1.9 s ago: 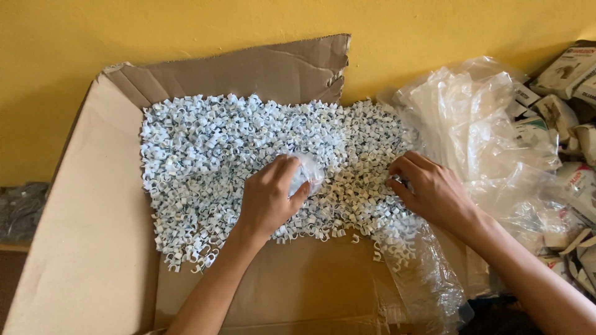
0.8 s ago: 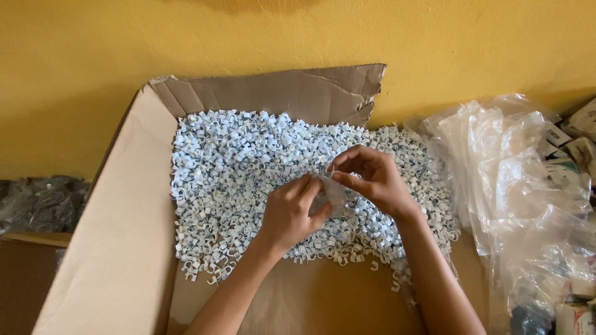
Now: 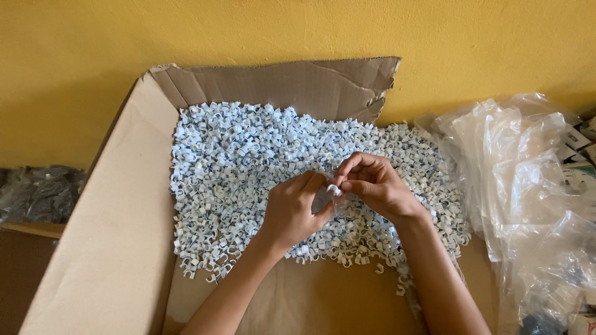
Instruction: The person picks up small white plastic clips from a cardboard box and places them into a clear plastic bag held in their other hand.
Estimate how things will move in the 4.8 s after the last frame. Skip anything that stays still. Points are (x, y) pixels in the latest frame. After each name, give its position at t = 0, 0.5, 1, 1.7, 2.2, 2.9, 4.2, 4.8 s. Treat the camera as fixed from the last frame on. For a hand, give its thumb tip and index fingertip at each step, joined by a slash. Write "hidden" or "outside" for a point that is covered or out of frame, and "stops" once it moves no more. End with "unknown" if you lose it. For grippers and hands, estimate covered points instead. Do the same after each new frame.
small white plastic clip: hidden (352, 180) (345, 182) (333, 190) hidden hidden hidden hidden
right hand: (343, 185)/(342, 174) (361, 179)/(361, 160) (352, 188)/(348, 165) (341, 195)/(331, 172) (372, 164)/(363, 145) (371, 162)/(366, 153) (364, 155)/(364, 156) (367, 152)/(367, 153)

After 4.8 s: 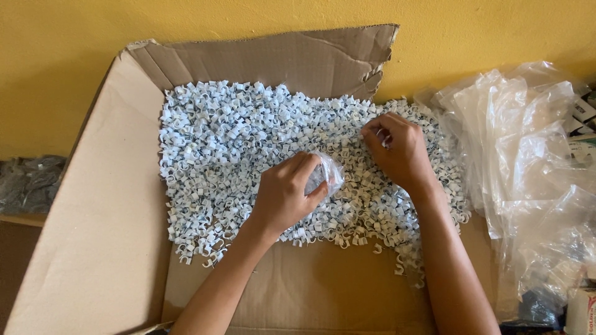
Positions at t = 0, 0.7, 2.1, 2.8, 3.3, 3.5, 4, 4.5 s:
small white plastic clip: hidden (354, 135) (332, 165) (325, 167) hidden hidden hidden hidden
right hand: (365, 132)/(365, 133) (356, 132)/(360, 127) (326, 174)/(320, 164) (321, 175)/(316, 162) (329, 158)/(331, 147) (331, 158)/(333, 151) (353, 144)/(352, 133) (346, 163)/(341, 149)

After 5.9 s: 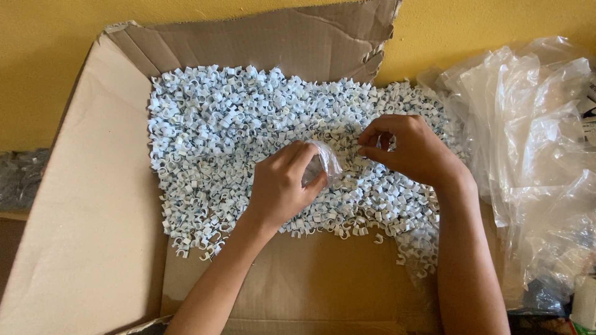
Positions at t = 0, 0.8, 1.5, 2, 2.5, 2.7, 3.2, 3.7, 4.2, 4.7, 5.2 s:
small white plastic clip: hidden (351, 159) (360, 149) (366, 142) (386, 130) (388, 116) (408, 127) hidden hidden hidden hidden
right hand: (360, 151)/(361, 145) (351, 162)/(356, 154) (366, 149)/(360, 147) (375, 151)/(368, 130) (396, 126)/(389, 112) (396, 118)/(386, 106) (414, 125)/(397, 100) (411, 113)/(400, 106) (391, 138)/(390, 115) (391, 127)/(392, 117) (404, 127)/(396, 121)

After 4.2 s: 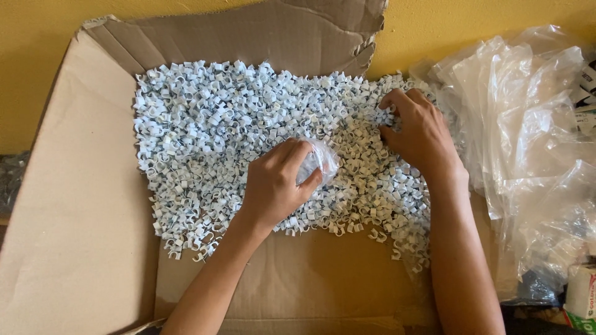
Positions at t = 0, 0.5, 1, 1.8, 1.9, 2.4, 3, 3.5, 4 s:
small white plastic clip: hidden hidden hidden (380, 116) (380, 111) (379, 130) (359, 140) hidden hidden
right hand: (384, 132)/(383, 108) (384, 120)/(384, 110) (397, 120)/(388, 114) (382, 116)/(381, 116) (387, 114)/(383, 117) (389, 128)/(379, 132) (363, 147)/(357, 135) (352, 140)/(346, 128) (333, 158)/(331, 142)

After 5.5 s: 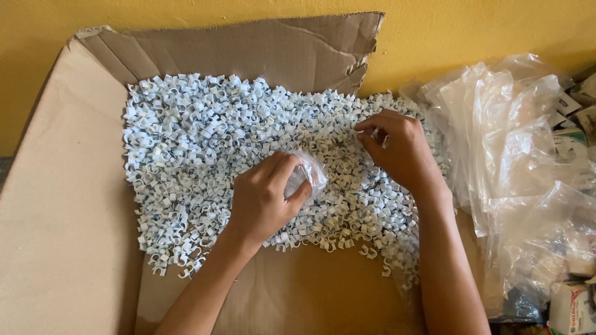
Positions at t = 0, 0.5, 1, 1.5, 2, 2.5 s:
right hand: (360, 139)/(355, 131) (377, 139)/(374, 131) (369, 138)/(366, 133) (368, 143)/(366, 134) (361, 135)/(358, 126) (350, 144)/(350, 130)

